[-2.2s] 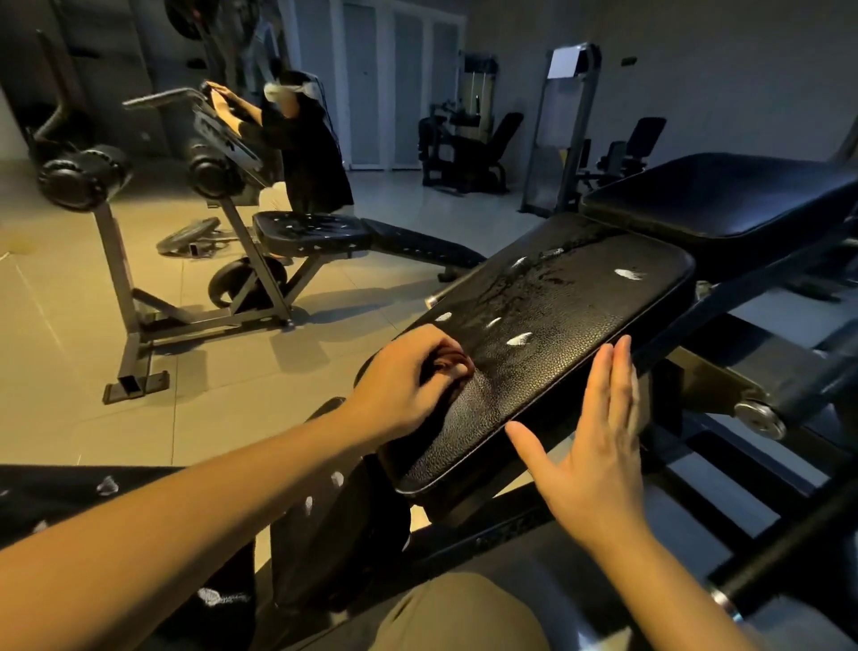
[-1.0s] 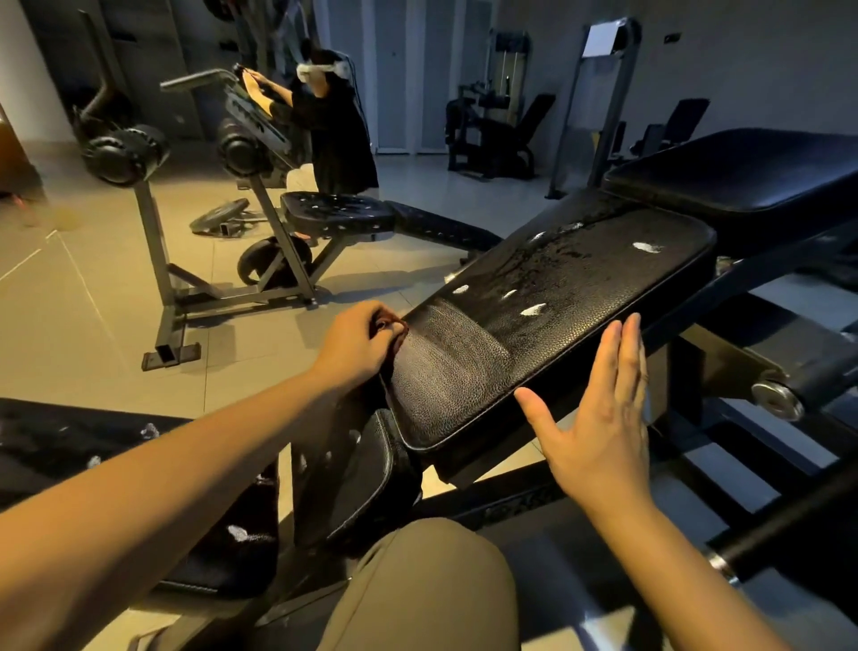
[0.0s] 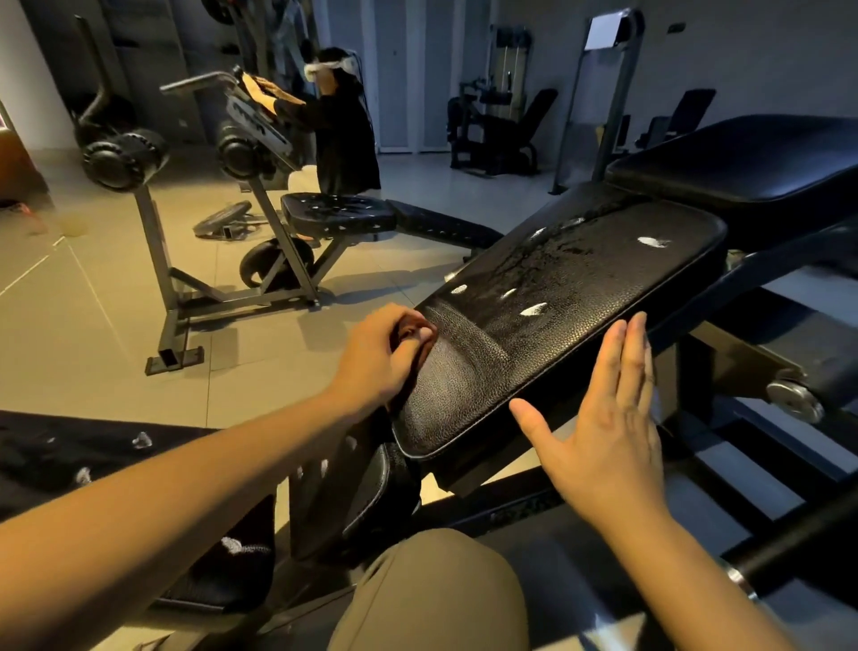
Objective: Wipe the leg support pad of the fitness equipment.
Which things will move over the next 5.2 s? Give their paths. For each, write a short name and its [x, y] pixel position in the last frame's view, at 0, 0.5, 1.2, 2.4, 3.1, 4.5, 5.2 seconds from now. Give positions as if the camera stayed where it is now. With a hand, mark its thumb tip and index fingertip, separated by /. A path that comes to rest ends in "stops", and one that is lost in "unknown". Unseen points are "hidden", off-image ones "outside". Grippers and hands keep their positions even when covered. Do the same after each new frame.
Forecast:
small dark red cloth: [412, 338] [435, 353] [418, 301] [496, 356] [381, 325] [443, 322] [432, 301]
left hand: [425, 331]/[425, 329] [451, 349]/[453, 345] [429, 296]/[426, 296] [511, 363]/[512, 347] [393, 322]/[384, 322] [453, 322]/[453, 317] [443, 302]/[433, 299]

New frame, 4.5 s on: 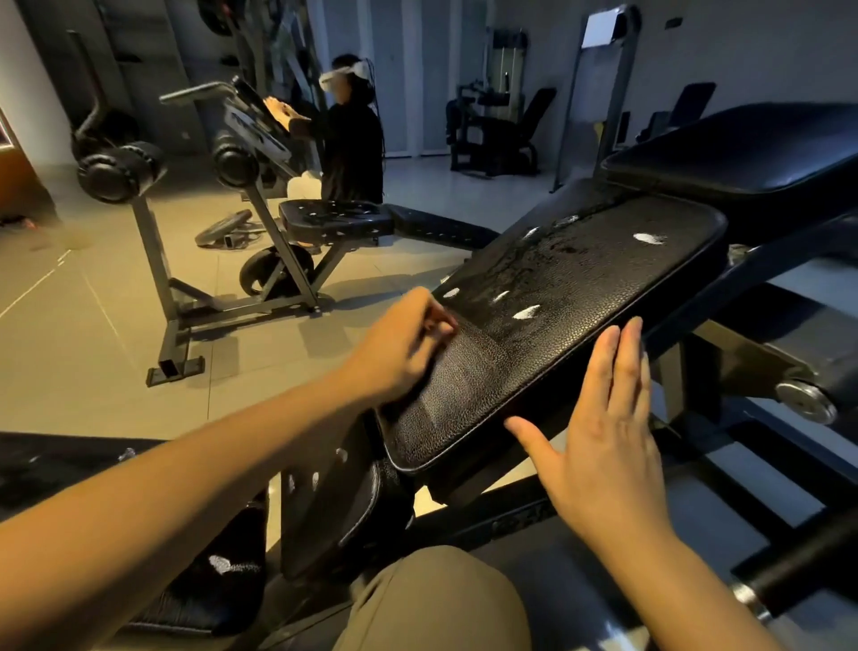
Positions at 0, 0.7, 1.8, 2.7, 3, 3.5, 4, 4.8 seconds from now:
small dark red cloth: [434, 328] [424, 306] [481, 333] [444, 281] [475, 312] [479, 318] [489, 318] [512, 283]
left hand: [445, 327]/[444, 322] [434, 307]/[424, 304] [495, 339]/[495, 330] [458, 281]/[451, 281] [492, 313]/[489, 307] [494, 318]/[488, 313] [505, 319]/[499, 312] [529, 287]/[522, 283]

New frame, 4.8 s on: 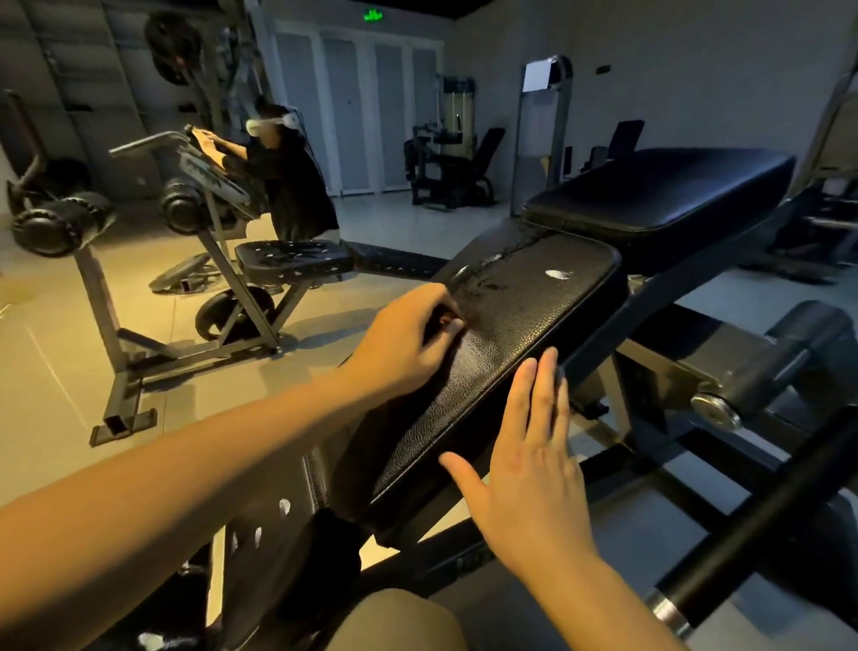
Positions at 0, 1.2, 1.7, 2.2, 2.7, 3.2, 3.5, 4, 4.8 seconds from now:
small dark red cloth: [441, 321] [408, 330] [380, 320] [384, 313] [392, 312] [439, 329] [416, 323] [429, 303] [439, 354]
left hand: [457, 323]/[451, 320] [429, 330]/[424, 329] [399, 313]/[396, 318] [400, 305]/[394, 309] [404, 302]/[395, 304] [450, 319]/[442, 320] [426, 312]/[415, 316] [440, 294]/[432, 296] [452, 360]/[447, 350]

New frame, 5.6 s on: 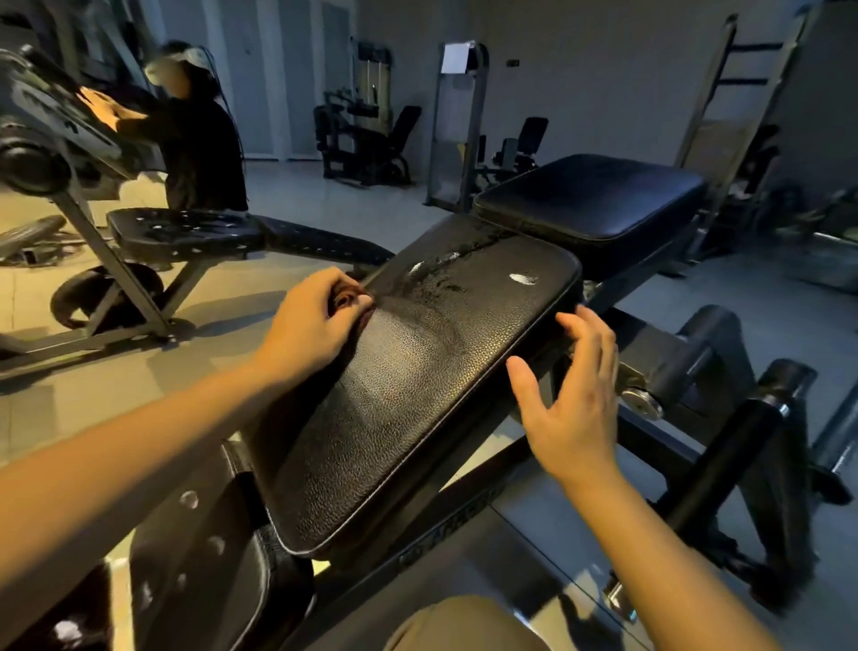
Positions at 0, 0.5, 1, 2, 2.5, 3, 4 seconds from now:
small dark red cloth: [349, 302] [371, 314] [410, 328] [435, 330] [454, 336] [469, 318] [480, 302]
left hand: [372, 298]/[363, 299] [395, 311]/[384, 309] [430, 322]/[420, 317] [456, 331]/[450, 320] [479, 342]/[468, 327] [492, 323]/[480, 310] [507, 309]/[499, 301]
right hand: [515, 357]/[558, 313] [495, 392]/[561, 312] [525, 370]/[562, 315] [516, 374]/[563, 314] [508, 374]/[562, 312] [508, 375]/[564, 312] [502, 377]/[560, 311]

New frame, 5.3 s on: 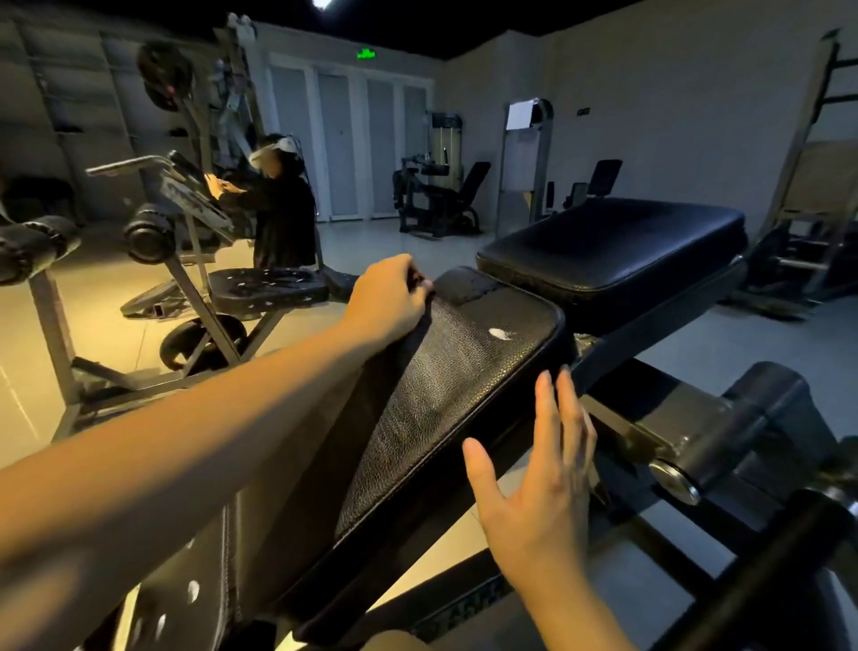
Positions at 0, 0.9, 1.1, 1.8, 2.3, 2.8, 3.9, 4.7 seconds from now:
small dark red cloth: [417, 285] [449, 289] [460, 294] [484, 331] [494, 318] [505, 306] [501, 340] [403, 307]
left hand: [427, 282]/[413, 287] [467, 291]/[455, 290] [478, 298]/[466, 296] [515, 338]/[509, 329] [518, 325]/[508, 321] [526, 308]/[511, 305] [523, 344]/[513, 337] [416, 304]/[402, 306]

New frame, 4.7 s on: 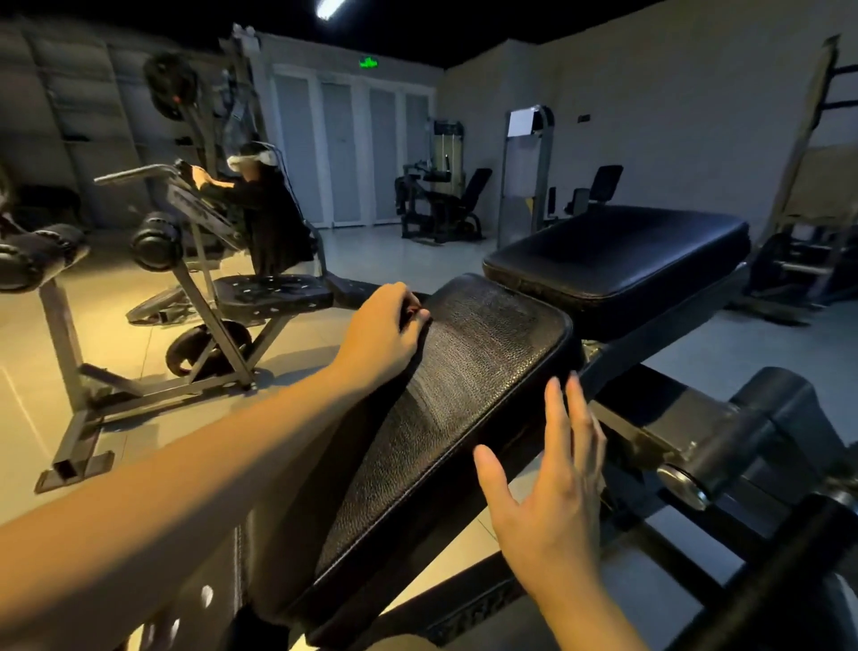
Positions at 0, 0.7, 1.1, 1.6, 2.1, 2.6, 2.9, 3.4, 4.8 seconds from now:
small dark red cloth: [412, 314] [440, 399] [394, 370] [367, 367] [360, 398] [392, 375] [385, 333] [396, 312] [486, 301]
left hand: [424, 311]/[410, 313] [462, 398]/[454, 387] [414, 367]/[404, 366] [389, 361]/[379, 364] [379, 392]/[371, 392] [413, 375]/[407, 371] [400, 332]/[391, 333] [411, 314]/[401, 318] [505, 303]/[492, 303]

